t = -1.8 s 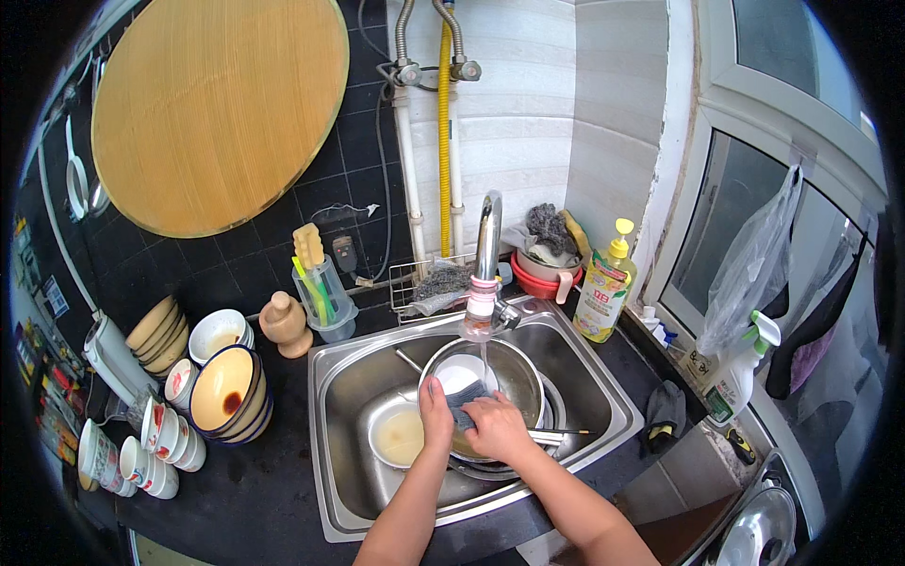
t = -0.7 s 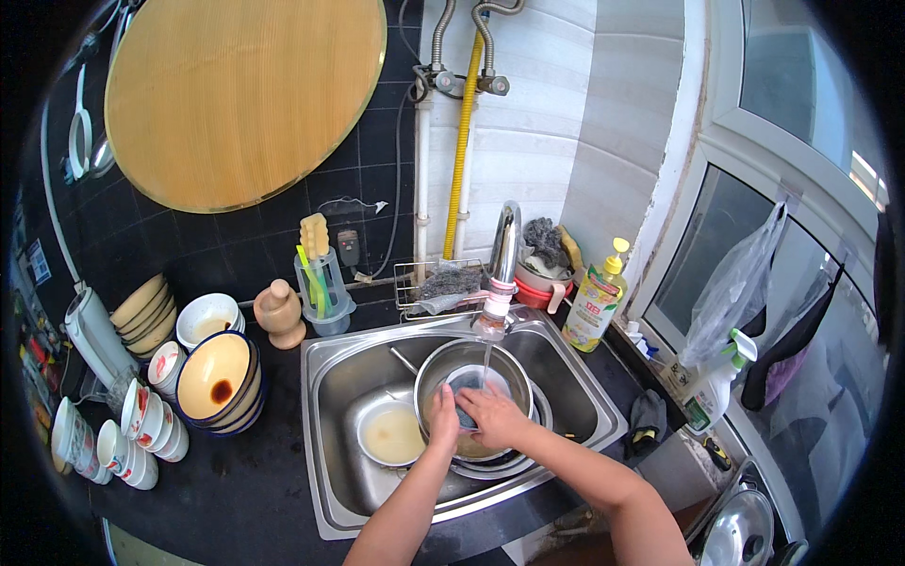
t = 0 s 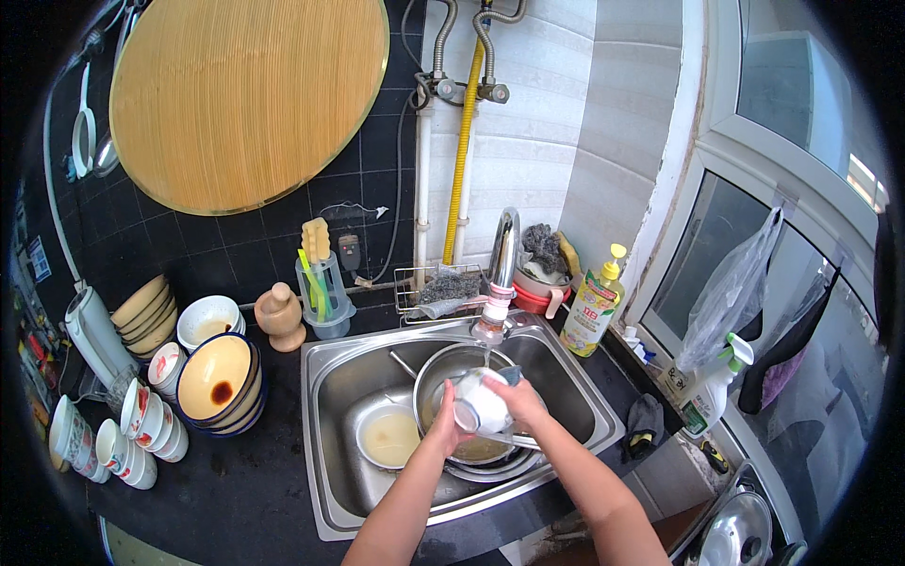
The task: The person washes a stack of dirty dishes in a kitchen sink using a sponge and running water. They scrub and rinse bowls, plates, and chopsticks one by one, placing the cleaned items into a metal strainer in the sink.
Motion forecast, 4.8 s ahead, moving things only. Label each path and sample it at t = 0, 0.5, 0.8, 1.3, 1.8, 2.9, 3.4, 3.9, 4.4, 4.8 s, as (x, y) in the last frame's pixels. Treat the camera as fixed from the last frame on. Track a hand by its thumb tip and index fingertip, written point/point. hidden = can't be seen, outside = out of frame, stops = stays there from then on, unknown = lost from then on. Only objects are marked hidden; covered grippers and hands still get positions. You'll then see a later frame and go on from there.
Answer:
white floral bowl: (479, 403) (474, 394) (459, 387) (457, 390) (465, 388) (460, 385) (451, 381) (452, 374) (474, 389) (475, 389)
dark gray scouring pad: (509, 376) (506, 371) (463, 395) (458, 384) (464, 390) (492, 398) (465, 385) (481, 392) (495, 388) (505, 385)
left hand: (449, 382)/(475, 393) (473, 398)/(472, 382) (468, 405)/(466, 387) (473, 411)/(471, 394) (477, 413)/(476, 398) (459, 390)/(458, 374) (446, 387)/(450, 378) (434, 383)/(441, 369) (457, 393)/(463, 380) (469, 397)/(471, 387)
right hand: (487, 380)/(486, 382) (506, 375)/(504, 374) (466, 419)/(459, 399) (470, 407)/(458, 398) (465, 405)/(456, 381) (493, 383)/(491, 366) (452, 407)/(459, 375) (466, 403)/(479, 371) (505, 381)/(501, 367) (502, 382)/(500, 368)

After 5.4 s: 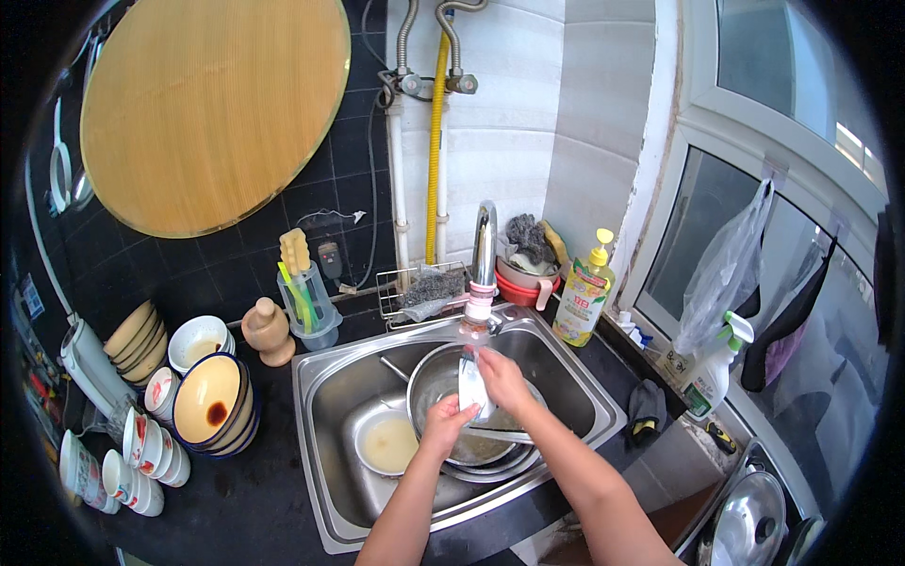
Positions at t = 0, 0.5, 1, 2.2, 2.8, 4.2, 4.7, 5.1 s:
white floral bowl: (474, 386) (482, 398) (461, 376) (453, 392) (467, 411) (467, 407) (470, 406) (464, 401)
dark gray scouring pad: hidden hidden (476, 421) (507, 373) (468, 394) (481, 409) (469, 393) (466, 401)
left hand: (476, 407)/(477, 396) (477, 411)/(480, 400) (475, 405)/(478, 396) (435, 403)/(426, 391) (447, 413)/(436, 395) (445, 415)/(438, 393) (454, 414)/(447, 398) (444, 411)/(430, 383)
right hand: (477, 362)/(469, 349) (473, 361)/(465, 349) (470, 380)/(475, 379) (503, 387)/(517, 363) (468, 418)/(459, 409) (480, 399)/(489, 377) (474, 400)/(476, 362) (463, 410)/(485, 415)

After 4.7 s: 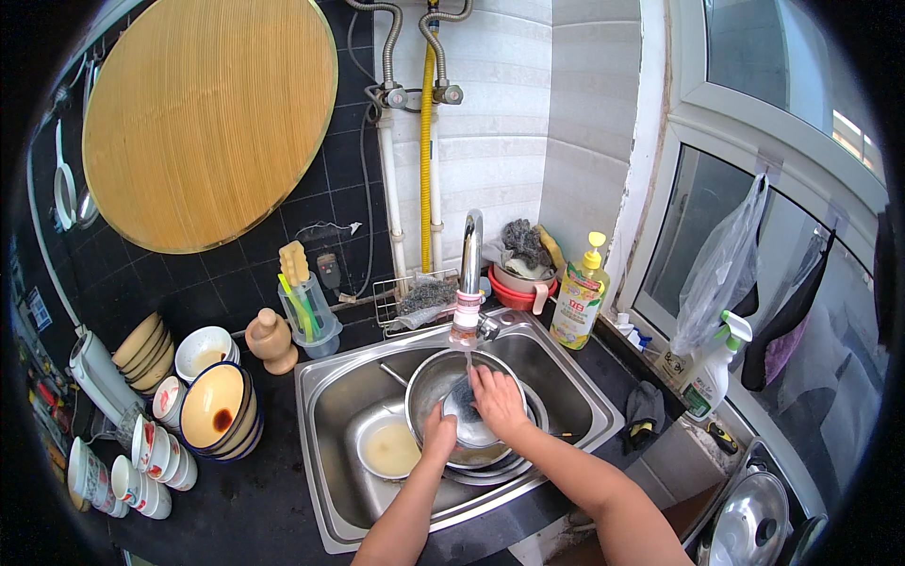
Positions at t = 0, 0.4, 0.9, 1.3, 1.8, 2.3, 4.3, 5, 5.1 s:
dark gray scouring pad: (468, 398) (465, 405) (471, 390) (469, 399) (473, 396) (483, 391) (449, 393) (450, 425) (455, 421)
left hand: (453, 419)/(447, 403) (443, 415)/(429, 389) (445, 415)/(437, 385) (444, 414)/(435, 385) (443, 416)/(427, 389) (449, 416)/(436, 392) (442, 396)/(444, 398) (425, 391)/(450, 401) (430, 388)/(444, 397)
right hand: (474, 404)/(474, 367) (463, 414)/(485, 419) (468, 398)/(490, 401) (462, 405)/(479, 411) (468, 401)/(486, 413) (475, 397)/(493, 409) (456, 415)/(453, 389) (448, 444)/(454, 421) (453, 407)/(455, 399)

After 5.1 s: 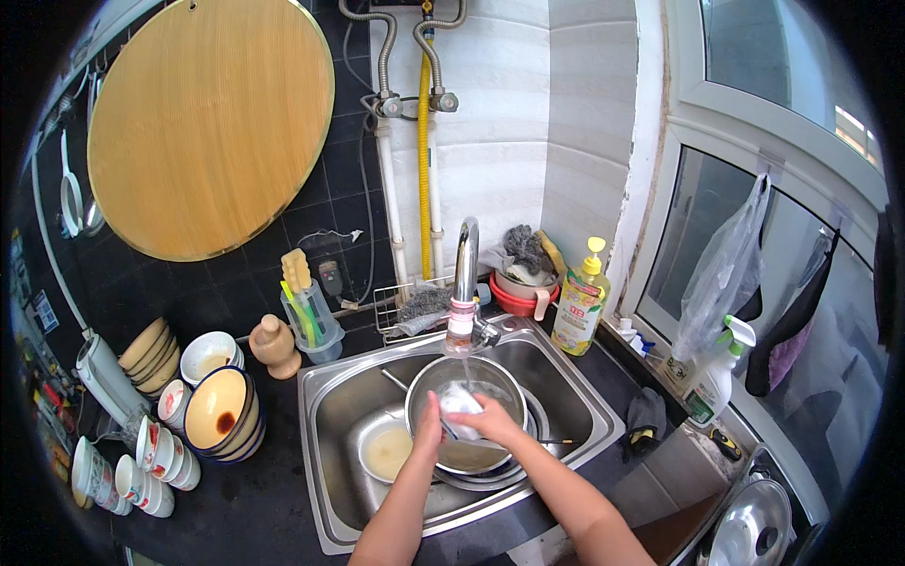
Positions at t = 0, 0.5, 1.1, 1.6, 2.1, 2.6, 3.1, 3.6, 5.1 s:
white floral bowl: (462, 409) (482, 392) (474, 403) (447, 407) (470, 401) (468, 407) (458, 404) (450, 404) (463, 397)
dark gray scouring pad: (450, 427) (481, 402) (508, 379) (450, 403) (478, 435) stops
left hand: (431, 394)/(445, 403) (458, 363)/(461, 374) (462, 402)/(469, 389) (459, 429)/(458, 413) (466, 422)/(466, 405) (472, 420)/(447, 401) (479, 423)/(443, 400) (475, 422)/(439, 400) (452, 375)/(440, 380)
right hand: (453, 413)/(455, 405) (524, 372)/(486, 373) (503, 380)/(489, 381) (451, 418)/(453, 402) (497, 378)/(480, 387) (495, 378)/(481, 385) (464, 378)/(469, 377) (441, 380)/(450, 377) (494, 384)/(474, 385)

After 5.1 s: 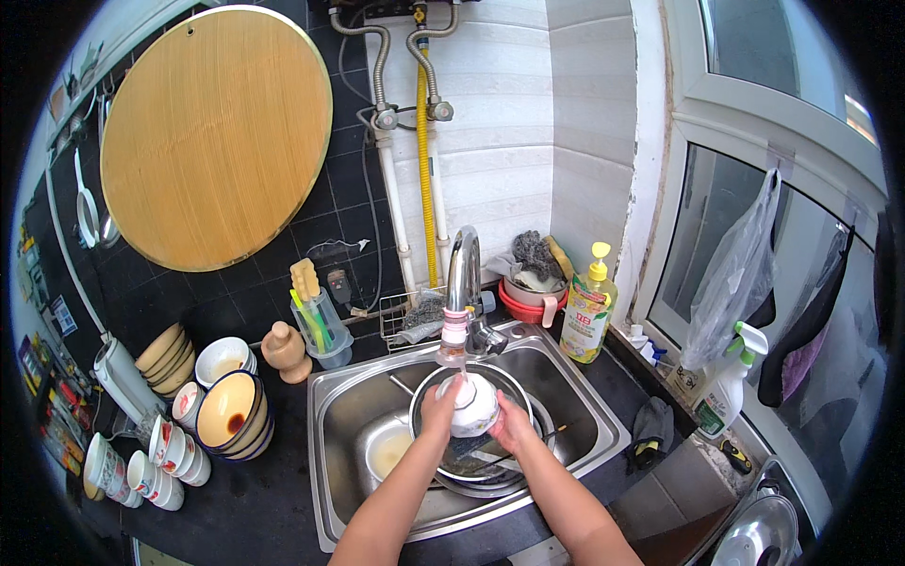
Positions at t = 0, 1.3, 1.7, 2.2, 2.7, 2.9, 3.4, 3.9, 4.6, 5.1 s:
white floral bowl: (470, 403) (482, 391) (483, 391) (480, 392) (461, 422) (466, 436) (464, 425) (460, 414) (452, 408) (447, 408)
left hand: (458, 382)/(448, 386) (466, 402)/(452, 377) (470, 414)/(455, 383) (480, 396)/(458, 374) (449, 397)/(453, 399) (458, 432)/(462, 416) (464, 439)/(455, 421) (466, 428)/(458, 415) (458, 423)/(448, 407) (454, 422)/(444, 407)
right hand: (501, 391)/(481, 392) (515, 391)/(501, 385) (517, 390)/(503, 385) (512, 390)/(495, 385) (486, 393)/(472, 398) (478, 398)/(472, 407) (485, 395)/(468, 406) (495, 332)/(496, 327) (444, 306)/(444, 307) (452, 322)/(464, 309)

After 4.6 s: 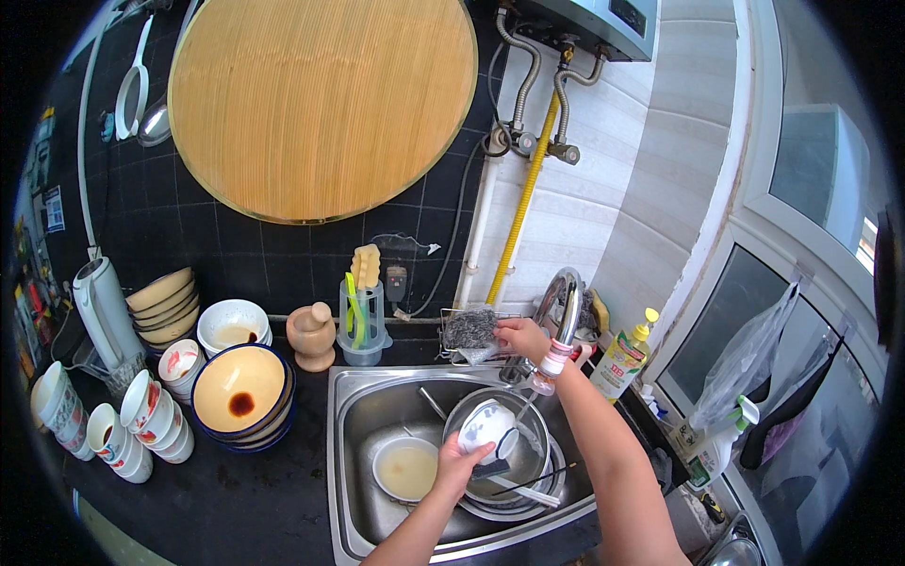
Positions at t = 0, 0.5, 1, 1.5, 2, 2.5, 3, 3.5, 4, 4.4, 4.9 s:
white floral bowl: (488, 430) (483, 430) (480, 427) (476, 425) (456, 417) (459, 420) (463, 422) (462, 423) (464, 425) (469, 426) (468, 435)
pink sponge: hidden hidden (508, 316) (542, 349) (506, 423) (508, 427) (499, 438) (510, 437) (508, 436) (503, 434) (510, 434)
right hand: (498, 330)/(493, 330) (500, 347)/(512, 337) (515, 322)/(518, 303) (556, 356)/(556, 354) (518, 431)/(506, 418) (508, 424)/(512, 408) (502, 422)/(499, 427) (518, 419)/(517, 419) (511, 434)/(510, 416) (508, 430)/(501, 425) (518, 430)/(514, 429)

